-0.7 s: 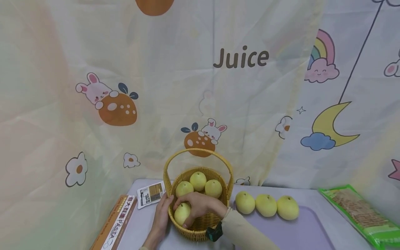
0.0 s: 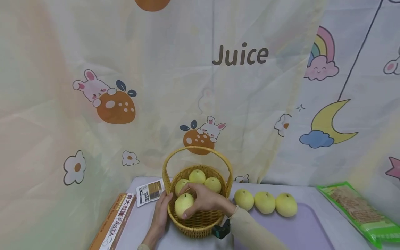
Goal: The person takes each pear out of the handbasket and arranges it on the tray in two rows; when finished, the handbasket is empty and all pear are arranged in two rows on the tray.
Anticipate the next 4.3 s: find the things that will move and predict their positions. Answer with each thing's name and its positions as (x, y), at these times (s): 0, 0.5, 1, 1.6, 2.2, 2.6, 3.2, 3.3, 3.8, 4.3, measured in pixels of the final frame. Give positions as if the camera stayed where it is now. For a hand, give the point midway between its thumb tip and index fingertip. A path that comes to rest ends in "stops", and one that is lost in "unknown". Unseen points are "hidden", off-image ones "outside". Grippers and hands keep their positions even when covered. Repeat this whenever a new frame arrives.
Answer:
yellow pear: (184, 205) (190, 201) (214, 194) (250, 185) (293, 178) (307, 190) (311, 203) stops
right hand: (181, 206) (187, 199) (210, 192) (247, 182) (292, 175) (308, 186) (311, 199) (310, 200) stops

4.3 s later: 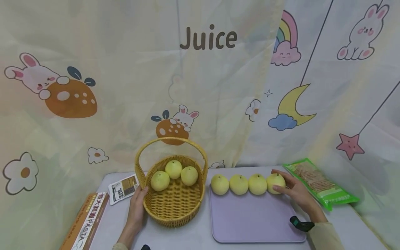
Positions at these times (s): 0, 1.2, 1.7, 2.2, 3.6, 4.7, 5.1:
yellow pear: (160, 181) (160, 181) (160, 181) (160, 181) (159, 181) (157, 185) (157, 193)
right hand: (275, 178) (282, 171) (262, 163) (187, 189) (158, 179) (154, 188) (153, 196)

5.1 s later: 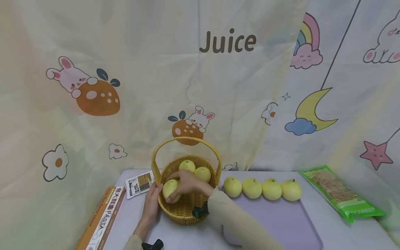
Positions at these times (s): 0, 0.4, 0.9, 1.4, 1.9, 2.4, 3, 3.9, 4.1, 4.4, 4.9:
yellow pear: (171, 190) (177, 187) (181, 194) (198, 190) (219, 193) (234, 193) (238, 199) (235, 208) stops
right hand: (167, 193) (172, 189) (176, 192) (195, 188) (217, 191) (232, 191) (236, 197) (231, 208) stops

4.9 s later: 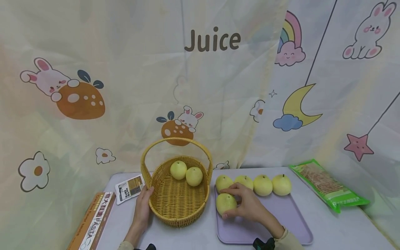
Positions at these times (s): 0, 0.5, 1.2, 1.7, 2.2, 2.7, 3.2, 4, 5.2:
yellow pear: (194, 176) (194, 176) (194, 176) (194, 176) (194, 176) (194, 176) (190, 176) (187, 178) (184, 177)
right hand: (223, 205) (223, 203) (224, 204) (215, 196) (187, 186) (183, 173) (186, 183) (186, 179) (180, 177)

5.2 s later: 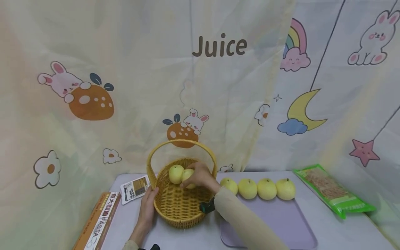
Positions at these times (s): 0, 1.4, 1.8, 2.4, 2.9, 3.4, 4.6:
yellow pear: (189, 178) (186, 194) (198, 197) (227, 188) (239, 191) (249, 194) (251, 204)
right hand: (185, 179) (181, 193) (194, 195) (224, 187) (237, 189) (246, 193) (250, 205)

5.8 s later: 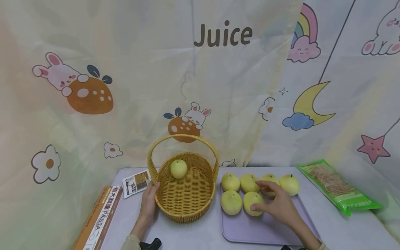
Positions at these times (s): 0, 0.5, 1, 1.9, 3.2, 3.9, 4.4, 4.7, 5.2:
yellow pear: (179, 169) (179, 169) (179, 169) (179, 169) (177, 170) (180, 172) (174, 173) (175, 176) (182, 181)
right hand: (255, 196) (235, 188) (197, 177) (184, 164) (177, 168) (177, 170) (171, 170) (173, 174) (181, 179)

